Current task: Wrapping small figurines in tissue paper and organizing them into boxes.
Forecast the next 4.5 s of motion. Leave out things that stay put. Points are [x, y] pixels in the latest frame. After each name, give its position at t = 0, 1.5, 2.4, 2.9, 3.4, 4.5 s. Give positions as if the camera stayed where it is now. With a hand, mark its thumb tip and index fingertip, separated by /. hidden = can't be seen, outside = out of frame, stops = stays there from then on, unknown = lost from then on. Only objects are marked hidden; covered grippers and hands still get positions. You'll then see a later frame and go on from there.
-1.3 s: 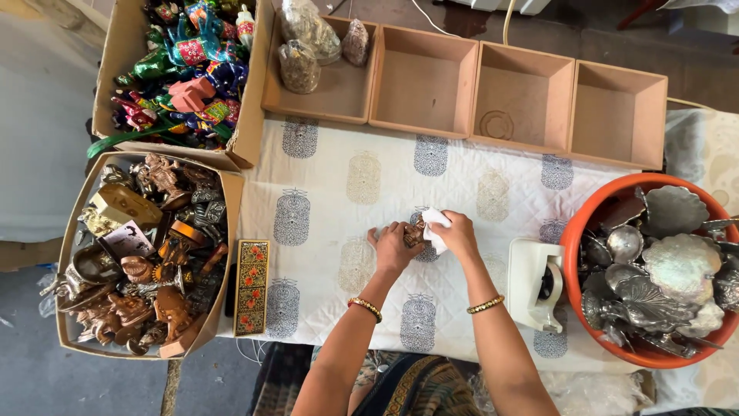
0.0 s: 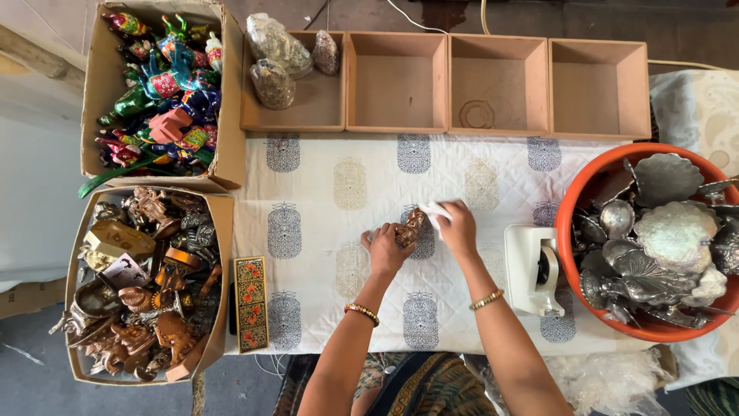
small copper-colored figurine: [409, 229] [404, 229] [395, 218] [395, 218] [395, 218] [400, 214]
crumpled white tissue: [434, 214] [416, 224] [413, 202] [414, 200] [420, 199] [423, 212]
right hand: [438, 215]/[437, 204] [417, 234]/[415, 227] [412, 197]/[414, 192] [415, 202]/[416, 192] [422, 201]/[422, 188] [424, 207]/[428, 201]

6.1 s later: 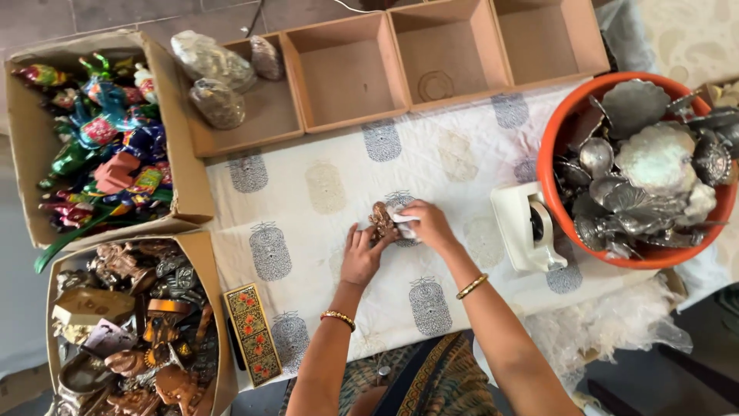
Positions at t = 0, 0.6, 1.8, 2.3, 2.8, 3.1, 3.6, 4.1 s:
crumpled white tissue: [403, 221] [392, 214] [410, 253] [401, 220] [401, 251] [415, 243] [408, 230] [395, 231]
left hand: [374, 245]/[394, 231] [375, 246]/[393, 232] [391, 251]/[381, 236] [390, 251]/[379, 236] [388, 253]/[380, 238] [390, 253]/[379, 236] [392, 240]/[377, 221] [385, 244]/[380, 225]
right hand: [410, 221]/[401, 213] [398, 215]/[387, 207] [412, 252]/[410, 243] [412, 221]/[400, 214] [407, 258]/[394, 247] [419, 245]/[412, 235] [408, 233]/[405, 221] [411, 238]/[392, 228]

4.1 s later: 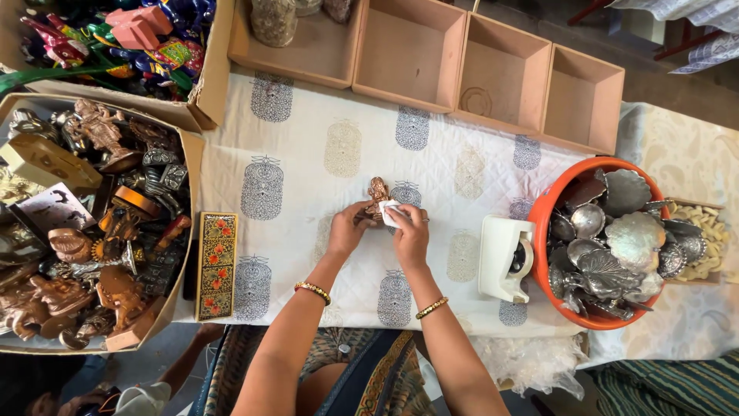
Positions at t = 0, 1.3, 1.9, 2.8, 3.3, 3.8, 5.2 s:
crumpled white tissue: [389, 213] [397, 215] [393, 209] [368, 215] [374, 209] [391, 206] [396, 210]
right hand: [400, 225]/[389, 208] [406, 228]/[399, 214] [400, 215]/[395, 205] [378, 220]/[367, 210] [385, 218]/[374, 206] [406, 213]/[397, 201] [404, 219]/[399, 206]

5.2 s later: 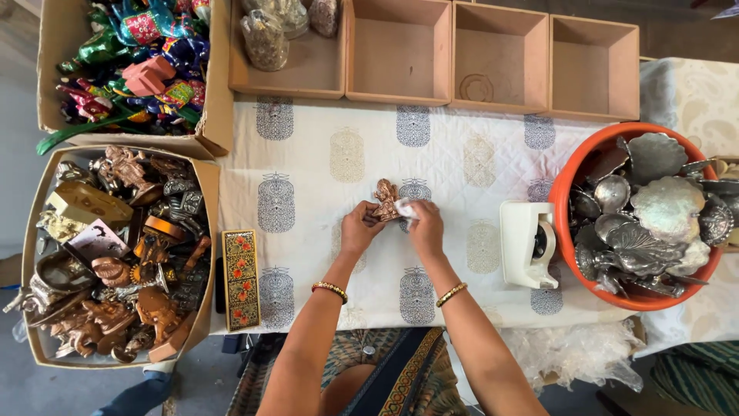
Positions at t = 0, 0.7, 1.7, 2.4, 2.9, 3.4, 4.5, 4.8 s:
small copper-colored figurine: [385, 201] [386, 200] [389, 202] [387, 200] [392, 201] [396, 216] [402, 213] [403, 213]
crumpled white tissue: [405, 209] [405, 212] [376, 226] [382, 223] [417, 216] [404, 204] [410, 219] [411, 220]
left hand: [385, 223]/[378, 209] [386, 224]/[378, 209] [384, 225]/[378, 212] [387, 227]/[379, 209] [406, 224]/[386, 201] [398, 231]/[393, 210] stops
right hand: [414, 217]/[407, 205] [411, 221]/[406, 209] [387, 229]/[378, 218] [395, 225]/[383, 219] [414, 223]/[413, 212] [406, 202]/[411, 192] [416, 219]/[418, 212] [413, 222]/[417, 218]

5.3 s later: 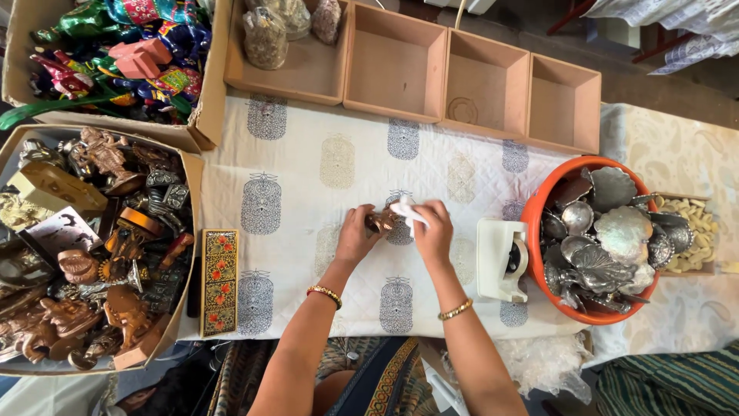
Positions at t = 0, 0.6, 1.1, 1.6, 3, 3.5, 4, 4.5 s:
small copper-colored figurine: [385, 220] [370, 220] [374, 219] [371, 217] [378, 219] [370, 217] [374, 206] [366, 210]
crumpled white tissue: [405, 213] [378, 220] [386, 214] [376, 210] [389, 204] [379, 211] [413, 202] [378, 196]
left hand: [383, 234]/[372, 208] [385, 231]/[369, 202] [383, 232]/[367, 199] [383, 233]/[366, 195] [380, 231]/[365, 197] [379, 228]/[365, 196] [380, 219]/[363, 207] [381, 220]/[358, 198]
right hand: [415, 216]/[414, 209] [383, 212]/[380, 216] [386, 212]/[384, 212] [382, 202]/[376, 203] [396, 199]/[388, 200] [387, 211]/[373, 211] [420, 199]/[413, 187] [388, 199]/[377, 194]

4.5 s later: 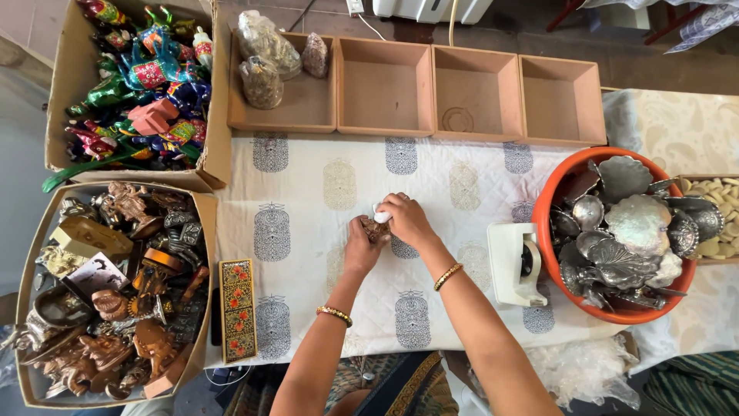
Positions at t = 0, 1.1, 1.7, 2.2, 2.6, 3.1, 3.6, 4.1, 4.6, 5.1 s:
small copper-colored figurine: [374, 229] [376, 227] [373, 228] [373, 225] [374, 226] [373, 227] [363, 226] [364, 224] [358, 232] [361, 234]
crumpled white tissue: [382, 214] [392, 208] [397, 229] [396, 228] [386, 244] [387, 247] [379, 260] [381, 231] [378, 228] [381, 243]
left hand: [388, 237]/[364, 218] [383, 238]/[365, 224] [382, 238]/[362, 227] [379, 238]/[368, 218] [376, 236]/[367, 219] [377, 234]/[368, 217] [314, 263]/[313, 255] [366, 239]/[369, 210] [366, 249]/[354, 214] [369, 252]/[358, 218]
right hand: [392, 215]/[381, 212] [397, 212]/[396, 203] [397, 223]/[403, 214] [393, 220]/[398, 220] [377, 247]/[382, 244] [380, 251]/[385, 247] [374, 254]/[381, 250] [382, 226]/[386, 218] [379, 225]/[385, 215] [378, 241]/[380, 235]

